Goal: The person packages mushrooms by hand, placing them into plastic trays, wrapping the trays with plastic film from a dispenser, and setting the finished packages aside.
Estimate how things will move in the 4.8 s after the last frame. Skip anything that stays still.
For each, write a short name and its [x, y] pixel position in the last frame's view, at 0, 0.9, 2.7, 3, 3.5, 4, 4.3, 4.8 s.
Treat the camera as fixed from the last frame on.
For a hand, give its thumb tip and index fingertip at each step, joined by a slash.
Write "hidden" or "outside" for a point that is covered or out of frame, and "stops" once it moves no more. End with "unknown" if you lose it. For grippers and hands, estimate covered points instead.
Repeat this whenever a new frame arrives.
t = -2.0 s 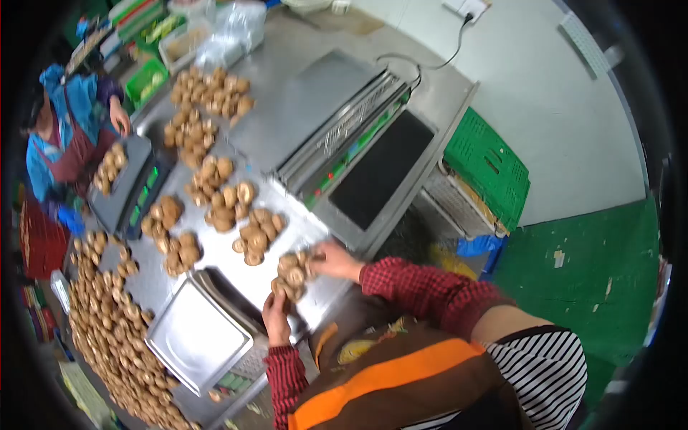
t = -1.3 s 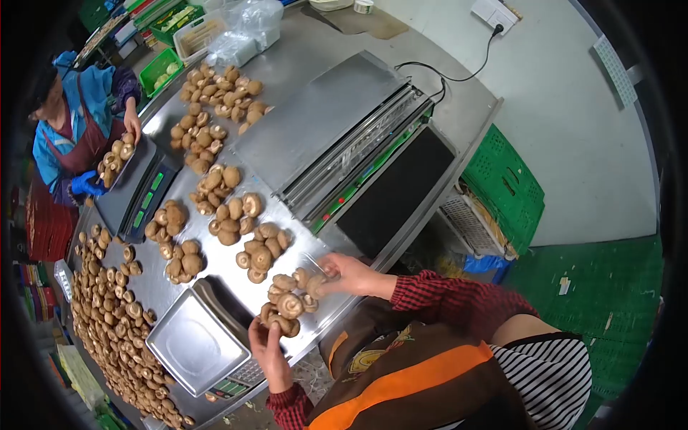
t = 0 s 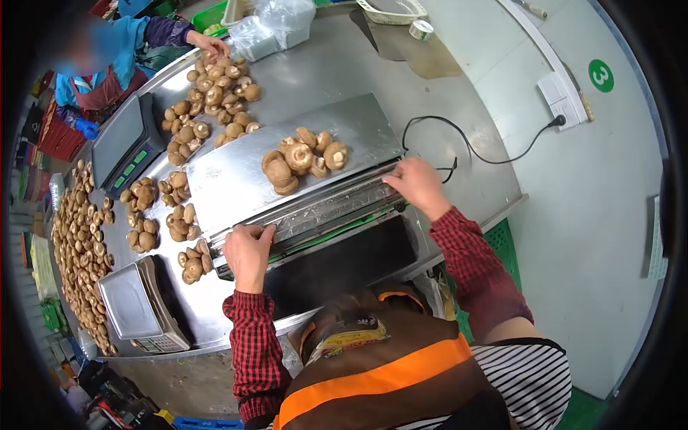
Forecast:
clear tray of mushrooms: [304, 158] [304, 158] [361, 306] [329, 353] [392, 276] [435, 231] [454, 208] [454, 208]
left hand: [271, 230]/[260, 239] [265, 147]/[264, 139] [344, 280]/[341, 286] [319, 337]/[349, 333] [351, 294]/[378, 302] [210, 298]/[216, 295] [171, 276]/[171, 276] [179, 257]/[183, 260]
right hand: [384, 179]/[399, 178] [341, 95]/[332, 106] [361, 313]/[365, 298] [354, 330]/[346, 325] [435, 284]/[427, 279] [384, 200]/[384, 188] [179, 274]/[184, 251] [197, 254]/[215, 239]

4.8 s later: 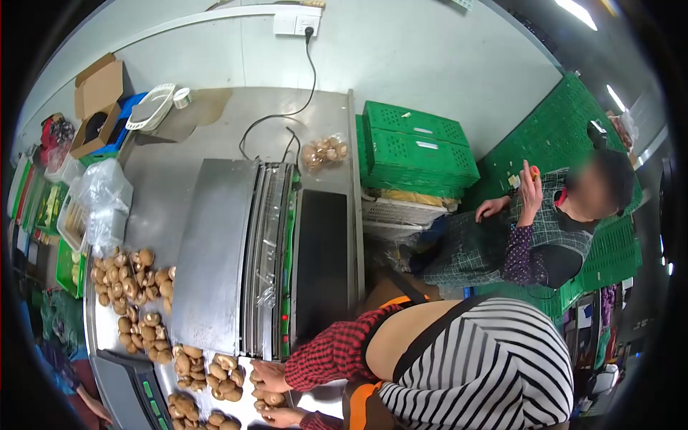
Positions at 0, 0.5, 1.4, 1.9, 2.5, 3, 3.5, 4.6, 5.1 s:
clear tray of mushrooms: [269, 391] outside [219, 230] [219, 230] [223, 231] [221, 232] [270, 221] [404, 269] [348, 147]
left hand: [256, 403]/[262, 404] outside [233, 320]/[238, 325] [258, 286]/[268, 292] [221, 251]/[190, 261] [221, 260]/[210, 268] [246, 275]/[256, 277] [388, 250]/[390, 242] [341, 224]/[350, 220]
right hand: [259, 385]/[252, 362] outside/[214, 394] [252, 166]/[256, 163] [271, 179]/[283, 174] [194, 194]/[200, 205] [221, 183]/[232, 185] [282, 155]/[280, 172] [382, 228]/[383, 242] [379, 130]/[371, 132]

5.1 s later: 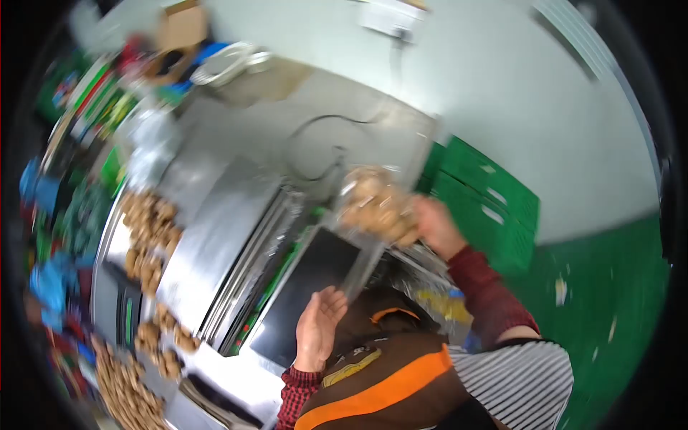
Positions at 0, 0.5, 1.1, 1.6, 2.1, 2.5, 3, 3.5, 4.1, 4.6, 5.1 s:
clear tray of mushrooms: [377, 206] [365, 179] stops
clear tray of mushrooms: [186, 340] [186, 340] [195, 331] [157, 342] [219, 242] [219, 242] [219, 242] [224, 238] [224, 241] [302, 289] [343, 297]
left hand: [315, 295]/[333, 290] [209, 375]/[211, 371] [176, 340]/[181, 344] [145, 364]/[146, 360] [194, 279]/[194, 280] [226, 300]/[228, 308] [157, 270]/[166, 261] [214, 274]/[201, 272] [192, 270]/[201, 275] [261, 313]/[268, 321] [312, 294]/[313, 293]
right hand: [415, 208]/[406, 205] [225, 209]/[224, 202] [182, 326]/[192, 306] [149, 331]/[146, 302] [227, 214]/[237, 197] [278, 217]/[288, 211] [196, 172]/[196, 185] [227, 205]/[248, 203] [235, 198]/[244, 200] [326, 245]/[339, 249] [361, 294]/[347, 286]

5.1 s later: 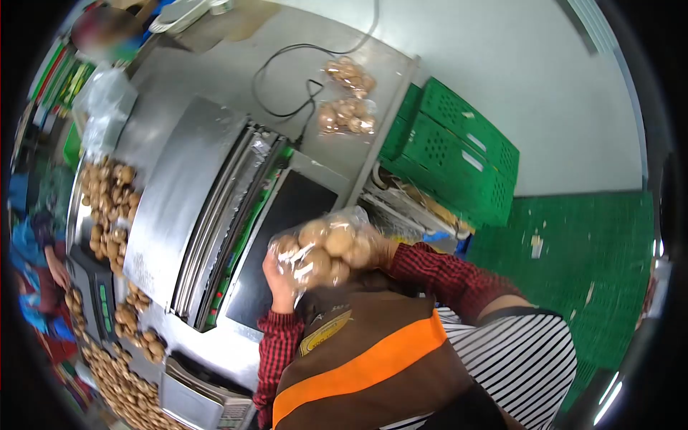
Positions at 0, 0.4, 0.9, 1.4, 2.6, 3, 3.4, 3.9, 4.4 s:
clear tray of mushrooms: [323, 252] [334, 292] [357, 107] hidden hidden hidden [367, 103] stops
clear tray of mushrooms: [105, 189] [105, 189] [105, 189] [105, 189] [163, 193] [156, 274] stops
steel film wrapping machine: [231, 224] [231, 224] [231, 224] [231, 224] [231, 224] [234, 226] [228, 256] [214, 288] [216, 284]
left hand: [287, 250]/[288, 249] [308, 284]/[330, 277] [242, 234]/[258, 225] [94, 262]/[98, 258] [139, 224]/[146, 220] [168, 334]/[172, 327] [180, 355]/[193, 331] [184, 377]/[194, 358] [182, 358]/[183, 359]
right hand: [344, 248]/[327, 239] [367, 242]/[346, 231] [384, 92]/[390, 88] [138, 129]/[138, 124] [185, 162]/[188, 154] [235, 113]/[251, 116] [224, 158]/[258, 158] [194, 208]/[228, 203] [221, 229]/[229, 215]

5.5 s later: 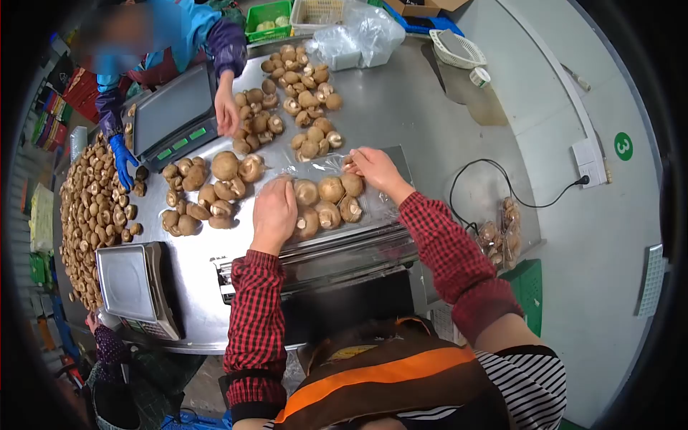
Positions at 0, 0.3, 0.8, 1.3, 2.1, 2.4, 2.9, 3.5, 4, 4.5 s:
clear tray of mushrooms: [326, 203] [327, 212] [328, 212] [351, 305] [401, 370] [409, 373] [468, 260] stops
clear tray of mushrooms: [232, 178] [232, 178] [232, 178] [232, 178] [232, 178] [232, 178] [232, 178] [241, 180] [328, 203] [328, 203]
left hand: [289, 185]/[288, 184] [290, 193]/[285, 192] [280, 213]/[283, 221] [298, 295]/[295, 309] [389, 347]/[388, 340] [393, 346]/[399, 357] [339, 276]/[320, 260] [263, 207]/[227, 173] [267, 249]/[248, 241] [248, 279]/[250, 306]
right hand: [353, 151]/[348, 161] [351, 175]/[363, 186] [377, 189]/[376, 185] [405, 287]/[404, 294] [399, 364]/[384, 352] [449, 357]/[439, 337] [493, 273]/[493, 270] [248, 168]/[247, 146] [415, 222]/[426, 214] [428, 227]/[435, 246]

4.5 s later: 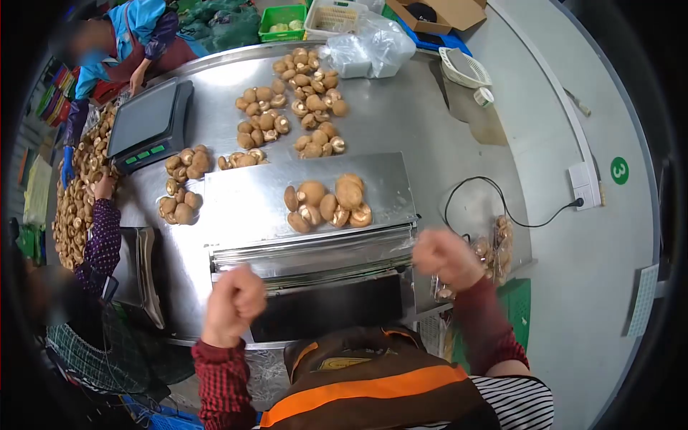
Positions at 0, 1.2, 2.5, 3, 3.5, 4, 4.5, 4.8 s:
clear tray of mushrooms: [327, 203] [336, 213] [362, 366] [497, 248] [467, 191] stops
clear tray of mushrooms: [242, 160] [242, 160] [242, 160] [242, 160] [242, 160] [244, 162] [243, 120] [337, 197]
left hand: [244, 268]/[242, 295] [281, 213]/[287, 228] [361, 353]/[371, 357] [342, 263]/[352, 256] [202, 167]/[206, 173] [224, 162]/[219, 162] [212, 127]/[211, 123] [295, 192]/[296, 189]
right hand: [425, 232]/[430, 251] [390, 196]/[385, 204] [429, 363]/[418, 347] [500, 272]/[491, 267] [291, 122]/[287, 126] [258, 157]/[266, 159] [274, 114]/[282, 110] [368, 187]/[371, 181]

